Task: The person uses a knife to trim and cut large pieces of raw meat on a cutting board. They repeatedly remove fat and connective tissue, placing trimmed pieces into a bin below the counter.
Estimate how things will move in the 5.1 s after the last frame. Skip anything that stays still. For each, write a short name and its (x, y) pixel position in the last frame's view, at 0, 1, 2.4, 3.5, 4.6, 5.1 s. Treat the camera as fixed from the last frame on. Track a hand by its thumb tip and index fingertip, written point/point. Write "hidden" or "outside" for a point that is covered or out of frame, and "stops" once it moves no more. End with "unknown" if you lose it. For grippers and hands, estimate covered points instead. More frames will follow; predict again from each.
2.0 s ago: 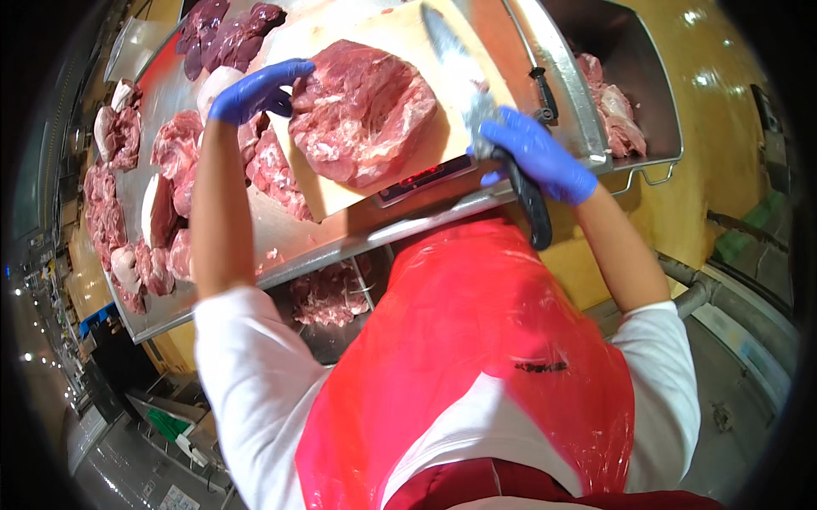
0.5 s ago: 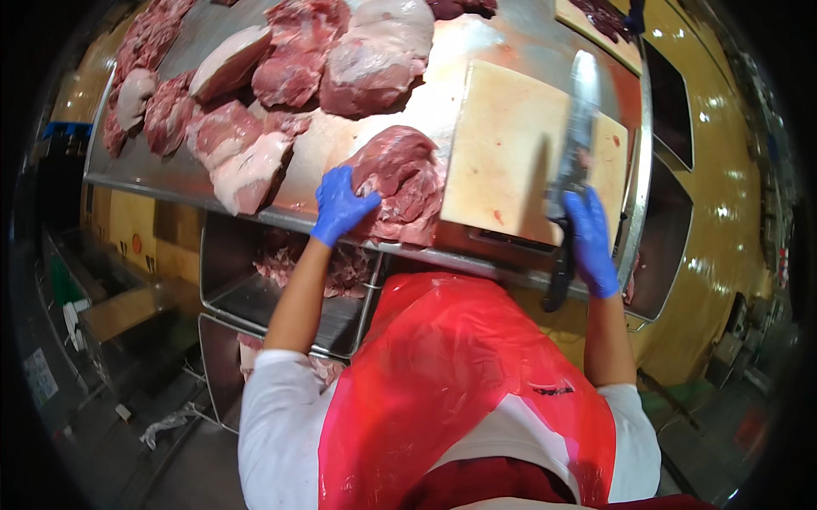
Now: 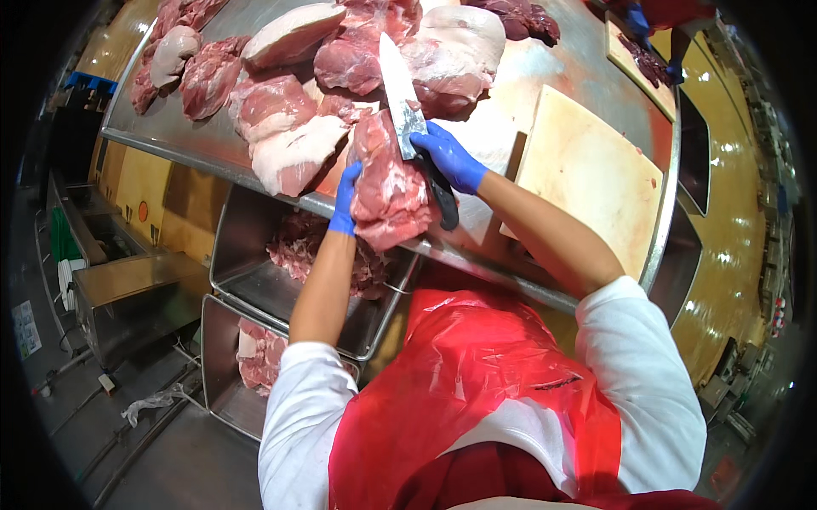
large black-handled butcher knife: (411, 130) (698, 217) (693, 186) (652, 191) (598, 271) (648, 243)
large ragged red piece of pork: (389, 181) (686, 268) (686, 268) (646, 215) (628, 203) (624, 203)
left hand: (354, 160)/(379, 147) (526, 248)/(511, 222) (590, 148)/(585, 119) (589, 226)/(592, 177) (549, 240)/(554, 235) (555, 220)/(560, 213)
right hand: (411, 130)/(402, 129) (698, 218)/(686, 203) (694, 189)/(686, 175) (659, 187)/(640, 174) (614, 303)/(612, 270) (643, 290)/(661, 251)

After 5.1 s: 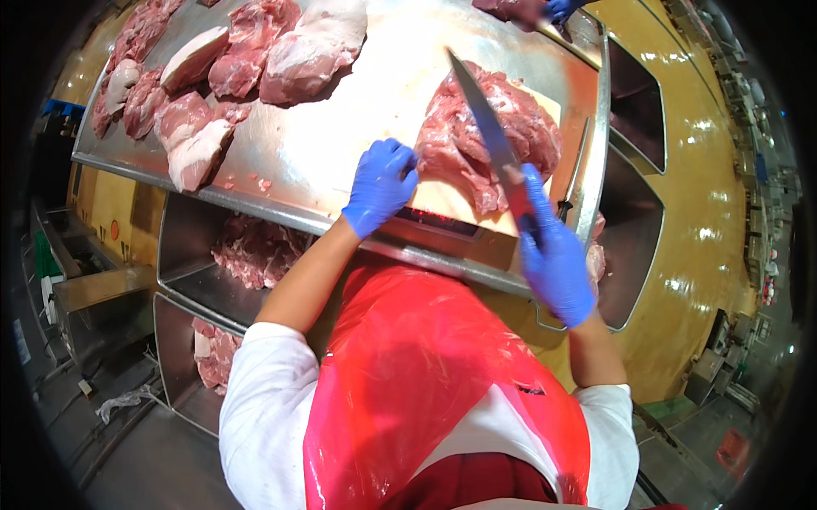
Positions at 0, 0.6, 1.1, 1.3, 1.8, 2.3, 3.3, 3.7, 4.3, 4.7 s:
large black-handled butcher knife: (506, 166) (421, 142) (550, 113) (548, 147) (553, 136) (483, 138) (505, 158) (556, 190) (448, 146) (499, 81)
large ragged red piece of pork: (488, 135) (499, 130) (487, 139) (481, 136) (468, 136) (417, 132) (433, 130) (439, 128) (401, 141) (436, 134)
left hand: (407, 172)/(408, 162) (357, 178)/(354, 172) (440, 158)/(410, 127) (437, 96)/(424, 80) (403, 184)/(398, 167) (398, 85)/(399, 73) (478, 168)/(487, 153) (503, 118)/(511, 117) (158, 197)/(157, 174) (397, 198)/(379, 113)
right hand: (523, 229)/(523, 169) (446, 184)/(440, 129) (557, 108)/(549, 103) (543, 141)/(538, 132) (551, 143)/(550, 140) (479, 154)/(483, 146) (502, 203)/(517, 160) (568, 224)/(550, 181) (462, 158)/(457, 121) (486, 85)/(489, 93)

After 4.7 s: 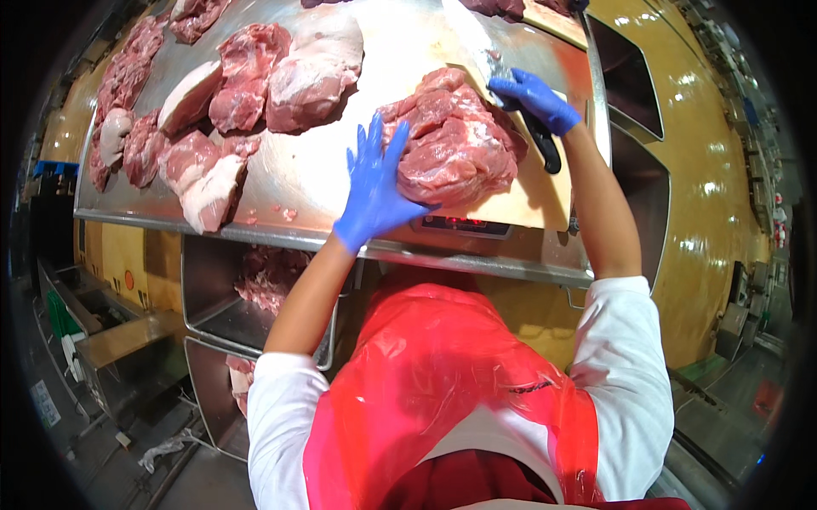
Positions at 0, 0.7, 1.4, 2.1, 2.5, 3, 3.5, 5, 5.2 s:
large black-handled butcher knife: (500, 79) (608, 208) (635, 324) (513, 165) (468, 145) (341, 119) (323, 117) (535, 142) (572, 158)
large ragged red piece of pork: (451, 140) (553, 196) hidden hidden hidden hidden hidden hidden hidden
large pork piece with white fat cap: (314, 73) (314, 73) (314, 73) (314, 73) (318, 79) (308, 173) (308, 177) (485, 134) (480, 137)
left hand: (428, 210)/(395, 130) (537, 209)/(551, 152) (582, 253)/(585, 241) (330, 167)/(318, 146) (321, 83)/(304, 70) (276, 170)/(264, 171) (291, 167)/(306, 159) (486, 133)/(469, 86) (517, 163)/(513, 111)
right hand: (489, 85)/(492, 92) (605, 218)/(602, 188) (635, 317)/(631, 315) (507, 192)/(507, 191) (457, 160)/(459, 164) (330, 116)/(338, 121) (316, 116)/(314, 120) (543, 128)/(520, 114) (569, 152)/(556, 143)

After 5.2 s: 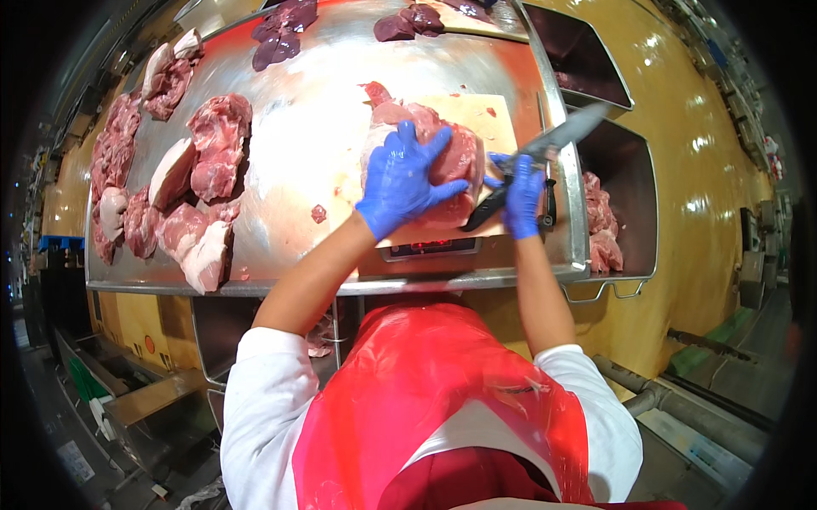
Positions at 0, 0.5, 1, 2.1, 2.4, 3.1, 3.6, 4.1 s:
large black-handled butcher knife: (531, 161) (510, 135) (539, 133) (478, 137) (484, 171) (477, 170) (549, 146) (474, 163)
large pork piece with white fat cap: (426, 163) (424, 167) (424, 165) (428, 161) (416, 162) (419, 156) (404, 158) (404, 158)
strip of white fat: hidden hidden hidden hidden hidden (465, 135) (467, 159) (430, 166)
left hand: (462, 180)/(449, 131) (389, 161)/(374, 128) (284, 125)/(285, 106) (468, 180)/(473, 151) (455, 194)/(468, 165) (432, 205)/(452, 179) (468, 152)/(474, 132) (410, 151)/(431, 124)
right hand: (525, 155)/(513, 149) (510, 127)/(497, 123) (531, 128)/(523, 135) (481, 148)/(473, 111) (504, 193)/(488, 153) (491, 195)/(486, 154) (568, 161)/(542, 135) (489, 179)/(472, 136)

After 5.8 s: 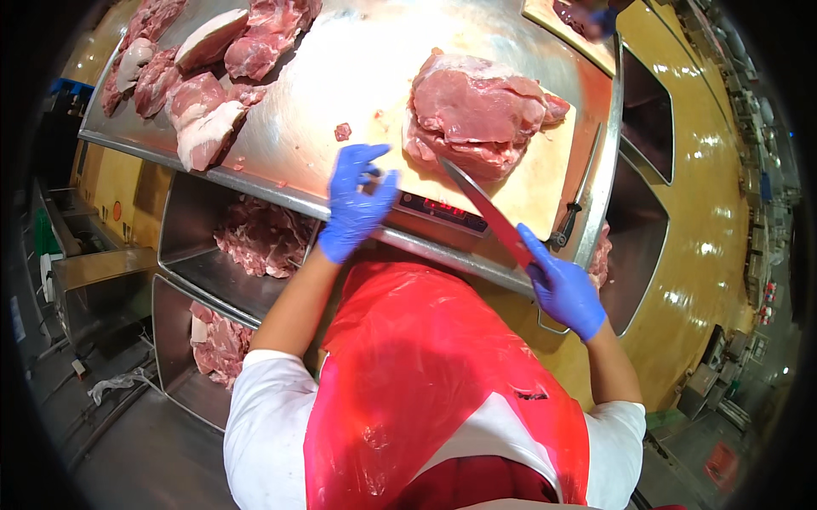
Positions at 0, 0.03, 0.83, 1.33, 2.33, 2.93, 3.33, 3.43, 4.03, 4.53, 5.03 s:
large black-handled butcher knife: (504, 232) (513, 228) (504, 231) (524, 131) (544, 234) (510, 180) (440, 132) (426, 129) (545, 248) (608, 180) (543, 153)
large pork piece with white fat cap: (477, 115) (477, 115) (477, 115) (481, 115) (506, 114) (474, 110) (479, 105) (487, 109) (486, 115) stops
left hand: (393, 170)/(389, 151) (410, 169)/(405, 149) (253, 194)/(249, 195) (444, 71)/(439, 56) (488, 139)/(496, 106) (428, 155)/(421, 151) (424, 170)/(419, 164) (425, 171)/(420, 166) (433, 167)/(425, 152) (224, 200)/(212, 199) (457, 85)/(447, 68)
right hand: (529, 269)/(518, 222) (535, 267)/(527, 217) (531, 269)/(527, 230) (509, 136)/(509, 128) (569, 263)/(561, 221) (507, 213)/(531, 167) (443, 156)/(450, 103) (435, 150)/(438, 100) (580, 291)/(563, 246) (597, 199)/(608, 173) (531, 149)/(537, 143)

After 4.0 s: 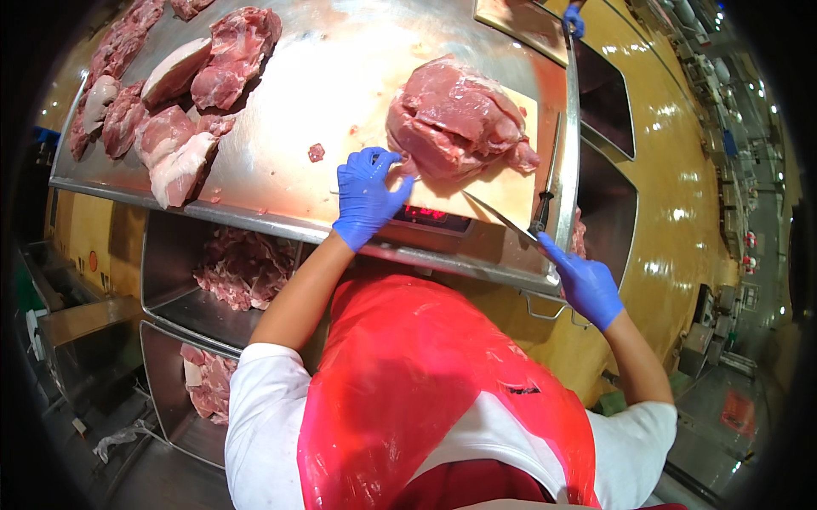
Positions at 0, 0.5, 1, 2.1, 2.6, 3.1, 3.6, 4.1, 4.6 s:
large black-handled butcher knife: (526, 237) (575, 164) (511, 148) (407, 149) (503, 219) (501, 147) (527, 82) (436, 132) (471, 220)
left hand: (408, 176)/(400, 162) (205, 235)/(192, 236) (423, 94)/(411, 79) (385, 173)/(385, 161) (270, 268)/(267, 262) (463, 73)/(458, 74) (408, 123)/(396, 119) (401, 137)/(395, 130) (393, 134)/(388, 129)
right hand: (566, 271)/(543, 232) (567, 183)/(573, 158) (499, 147)/(504, 139) (426, 194)/(419, 141) (495, 249)/(500, 233) (496, 147)/(493, 143) (521, 93)/(522, 94) (444, 160)/(457, 113) (493, 265)/(481, 217)

